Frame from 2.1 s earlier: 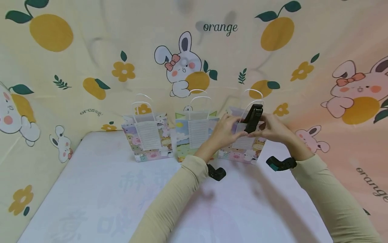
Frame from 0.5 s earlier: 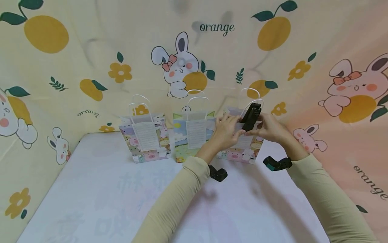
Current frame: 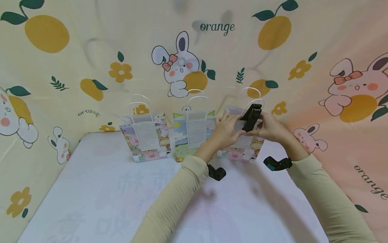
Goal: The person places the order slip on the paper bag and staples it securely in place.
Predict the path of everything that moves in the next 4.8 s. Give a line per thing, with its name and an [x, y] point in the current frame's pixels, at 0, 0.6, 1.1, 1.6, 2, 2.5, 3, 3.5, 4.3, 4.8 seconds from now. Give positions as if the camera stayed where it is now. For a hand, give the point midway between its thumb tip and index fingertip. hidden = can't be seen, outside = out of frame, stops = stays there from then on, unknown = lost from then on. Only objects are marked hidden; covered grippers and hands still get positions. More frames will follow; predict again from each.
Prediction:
black stapler: [252, 117] [254, 120] [257, 120] [261, 114] [269, 116] [271, 124] [262, 135] [246, 144] [239, 160] [239, 170]
left hand: [247, 123] [244, 120] [246, 119] [246, 120] [245, 119] [242, 120] [245, 136] [234, 148] [228, 161] [229, 169]
right hand: [249, 126] [252, 125] [255, 127] [257, 123] [261, 124] [262, 130] [255, 141] [244, 149] [246, 155] [245, 169]

